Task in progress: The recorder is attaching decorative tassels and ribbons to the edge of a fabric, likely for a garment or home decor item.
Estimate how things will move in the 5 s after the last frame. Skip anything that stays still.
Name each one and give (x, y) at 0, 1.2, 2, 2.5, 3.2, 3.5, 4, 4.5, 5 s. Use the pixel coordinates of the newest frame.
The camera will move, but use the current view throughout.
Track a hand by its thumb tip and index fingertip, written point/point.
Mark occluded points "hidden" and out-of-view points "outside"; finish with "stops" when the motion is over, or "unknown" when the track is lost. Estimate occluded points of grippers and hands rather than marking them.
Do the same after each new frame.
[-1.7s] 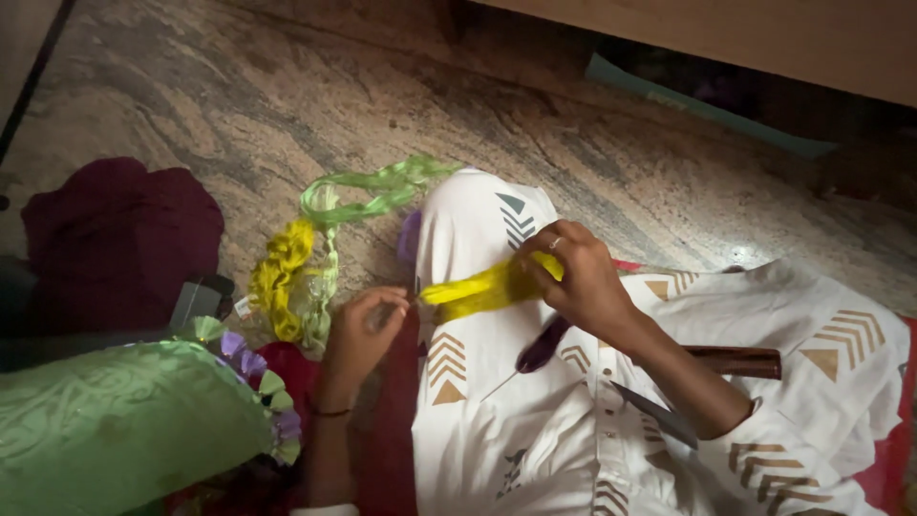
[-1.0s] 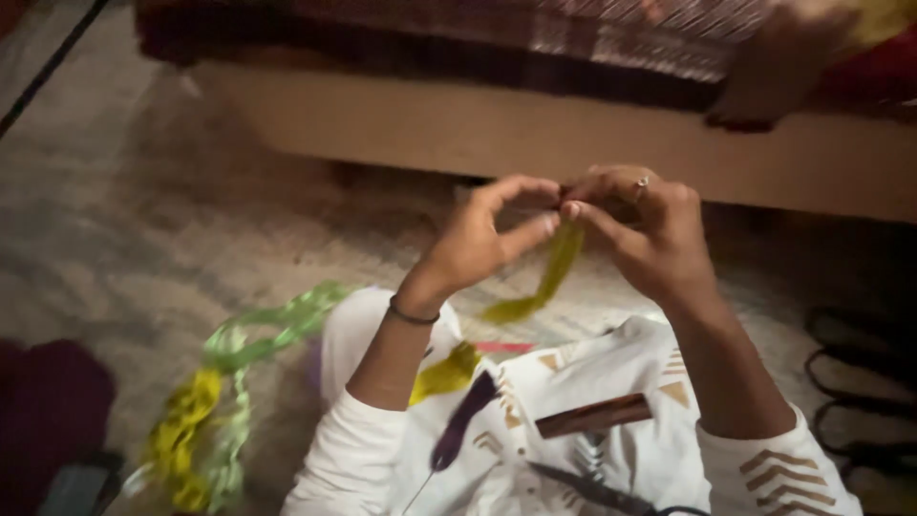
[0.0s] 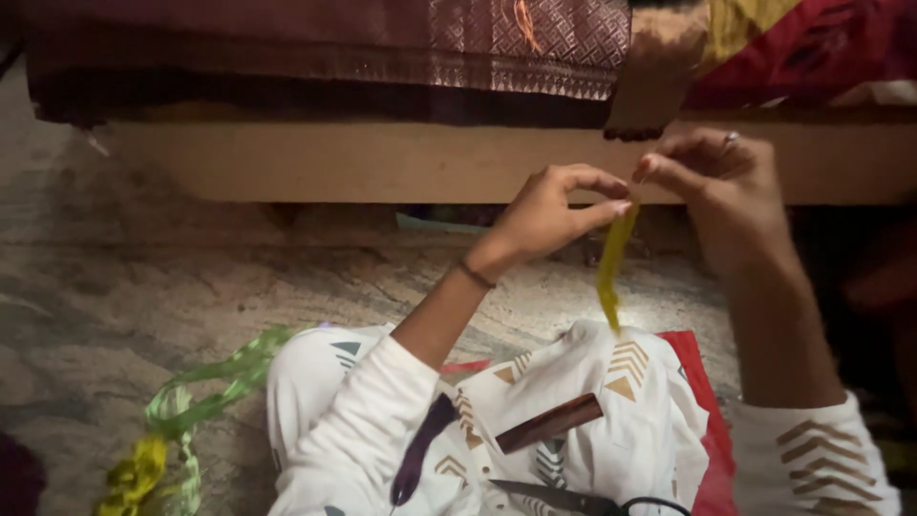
yellow silk thread tassel: (612, 262) (614, 258) (623, 255) (614, 278) (581, 243) (588, 252) (570, 243) (571, 250) (574, 233)
left hand: (621, 210)/(625, 192) (622, 183)/(625, 183) (536, 287)/(538, 286) (569, 164)/(570, 162) (571, 170)/(568, 178) (571, 170)/(569, 177) (559, 168)/(563, 183) (569, 173)/(568, 181) (575, 175)/(572, 178)
right hand: (648, 167)/(651, 161) (658, 138)/(657, 140) (693, 161)/(696, 157) (605, 224)/(604, 214) (582, 196)/(583, 190) (581, 195)/(582, 187) (581, 191)/(581, 182) (579, 195)/(579, 190) (598, 162)/(608, 148)

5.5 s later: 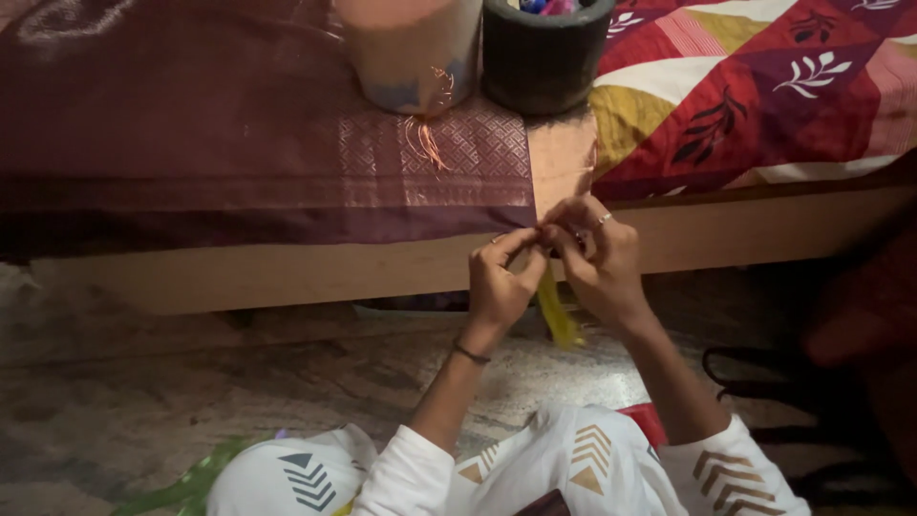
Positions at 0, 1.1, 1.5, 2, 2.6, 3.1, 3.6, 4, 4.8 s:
yellow silk thread tassel: (553, 305) (538, 316) (540, 307) (532, 318) (544, 264) (549, 245) (551, 224) (586, 306) (518, 281)
left hand: (540, 245)/(542, 228) (541, 238)/(557, 240) (538, 241)/(556, 239) (538, 240)/(553, 239) (525, 249)/(548, 245) (529, 252)/(553, 253) (540, 255)/(543, 242) (530, 249)/(518, 249) (509, 261)/(499, 252)
right hand: (554, 223)/(554, 217) (564, 199)/(558, 203) (563, 197)/(559, 198) (562, 191)/(560, 191) (611, 40)/(617, 32) (618, 30)/(618, 18) (601, 15)/(610, 10) (743, 412)/(726, 411) (523, 240)/(517, 247)

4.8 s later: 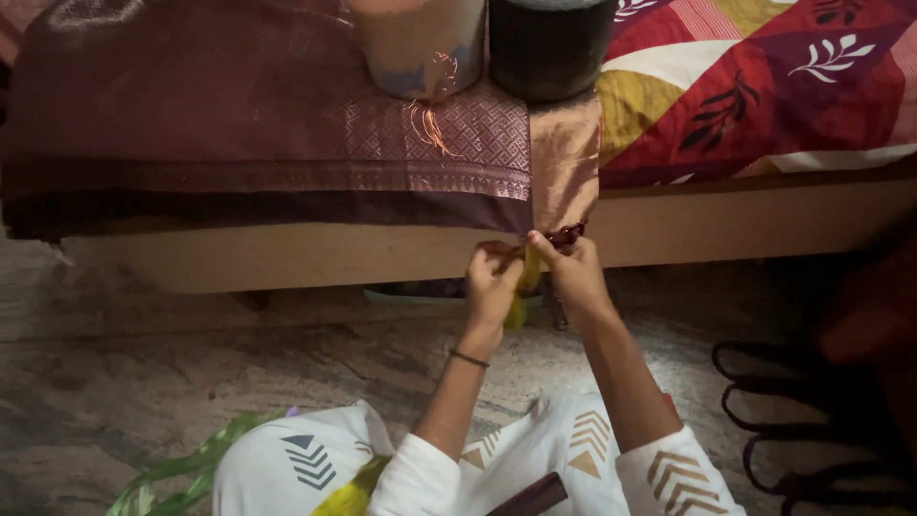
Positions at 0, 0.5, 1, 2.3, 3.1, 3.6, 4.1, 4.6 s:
yellow silk thread tassel: (527, 277) (540, 265) (532, 267) (542, 273) (548, 277) (536, 277) (548, 295) (538, 279)
brown comb: (530, 497) (530, 497) outside (593, 262) (594, 249) (621, 285) (622, 296) (620, 297)
left hand: (519, 256)/(509, 247) (533, 230)/(541, 241) (532, 227)/(538, 233) (538, 228)/(546, 234) (541, 232)/(548, 238) (550, 241)/(547, 258) (550, 244)/(557, 254) (547, 244)/(551, 260)
right hand: (534, 235)/(527, 242) (540, 257)/(536, 259) outside/(510, 488) (613, 276)/(598, 248) (608, 254)/(588, 240) (609, 272)/(595, 259) (606, 285)/(584, 277) (603, 282)/(583, 273)

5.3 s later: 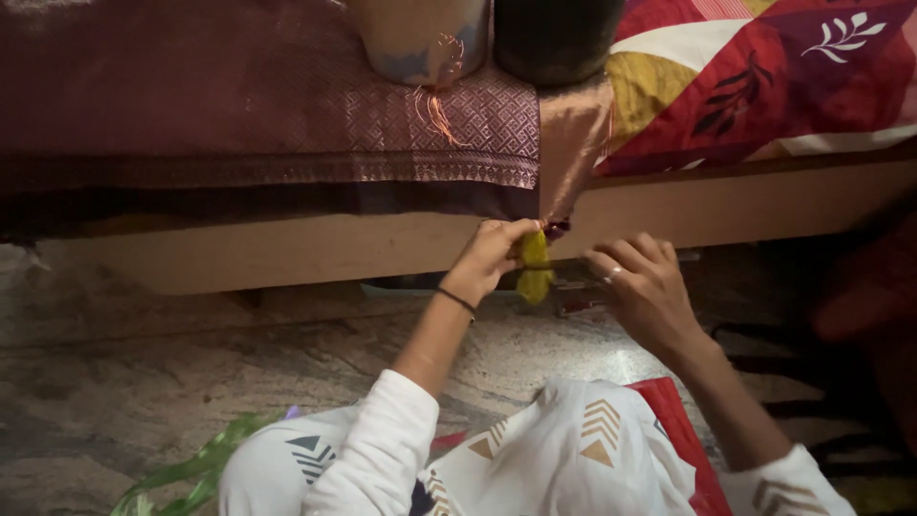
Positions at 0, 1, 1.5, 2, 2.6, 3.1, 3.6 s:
yellow silk thread tassel: (534, 265) (537, 292) (538, 280) (533, 292) (535, 289) (539, 294) (544, 285)
brown comb: (602, 261) (533, 480) stops
left hand: (533, 223)/(542, 229) (530, 267)/(532, 268) (527, 241)/(529, 239) (538, 234)/(547, 240) (542, 256)/(536, 246) (540, 241)/(550, 244) (551, 238)/(552, 234)
right hand: (605, 281)/(591, 250) (535, 237)/(525, 242) (541, 251)/(527, 254) (539, 253)/(524, 254) (543, 245)/(532, 248) (547, 253)/(530, 257) (597, 229)/(603, 212)

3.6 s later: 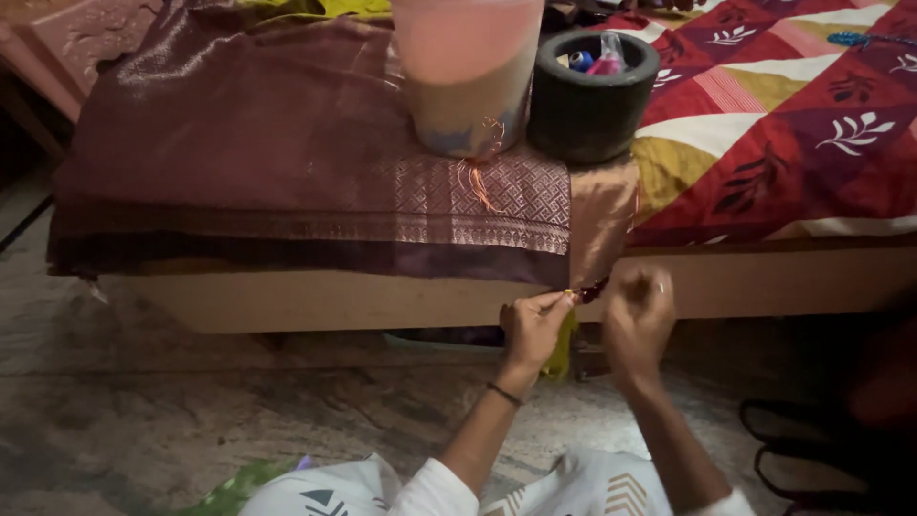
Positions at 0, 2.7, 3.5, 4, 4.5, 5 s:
yellow silk thread tassel: (562, 341) (556, 348) (556, 344) (555, 347) (557, 357) (556, 362)
left hand: (570, 296)/(570, 292) (564, 298)/(562, 292) (562, 296)/(563, 291) (558, 306)/(570, 307) stops
right hand: (615, 290)/(620, 275) outside outside (581, 310)/(576, 310) (580, 312)/(575, 303) (606, 278)/(605, 278)

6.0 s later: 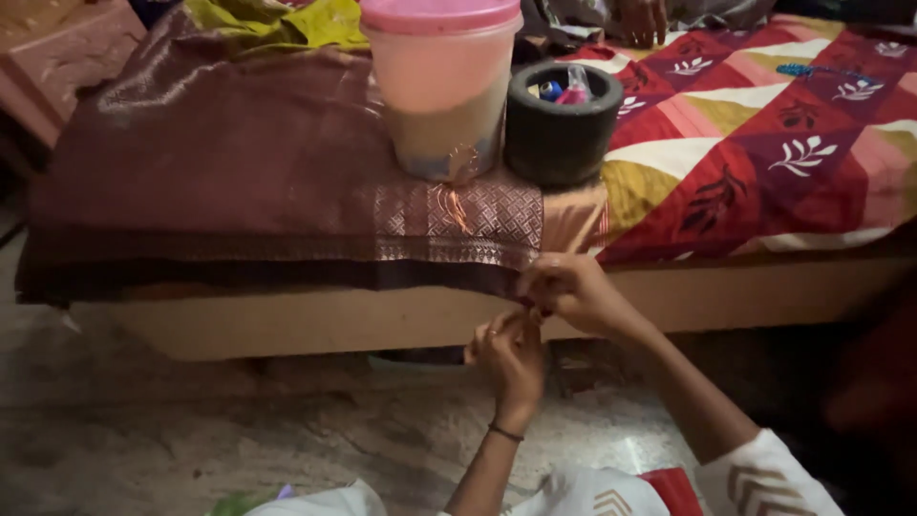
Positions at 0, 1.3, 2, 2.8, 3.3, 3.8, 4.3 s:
yellow silk thread tassel: hidden (540, 315) (538, 312) (535, 308) (532, 309) (528, 311) (540, 343)
right hand: (537, 299)/(523, 294) (575, 322)/(569, 313) (549, 305)/(536, 295) (577, 323)/(553, 309) (522, 289)/(510, 277) (553, 329)/(547, 317) (563, 325)/(560, 314)

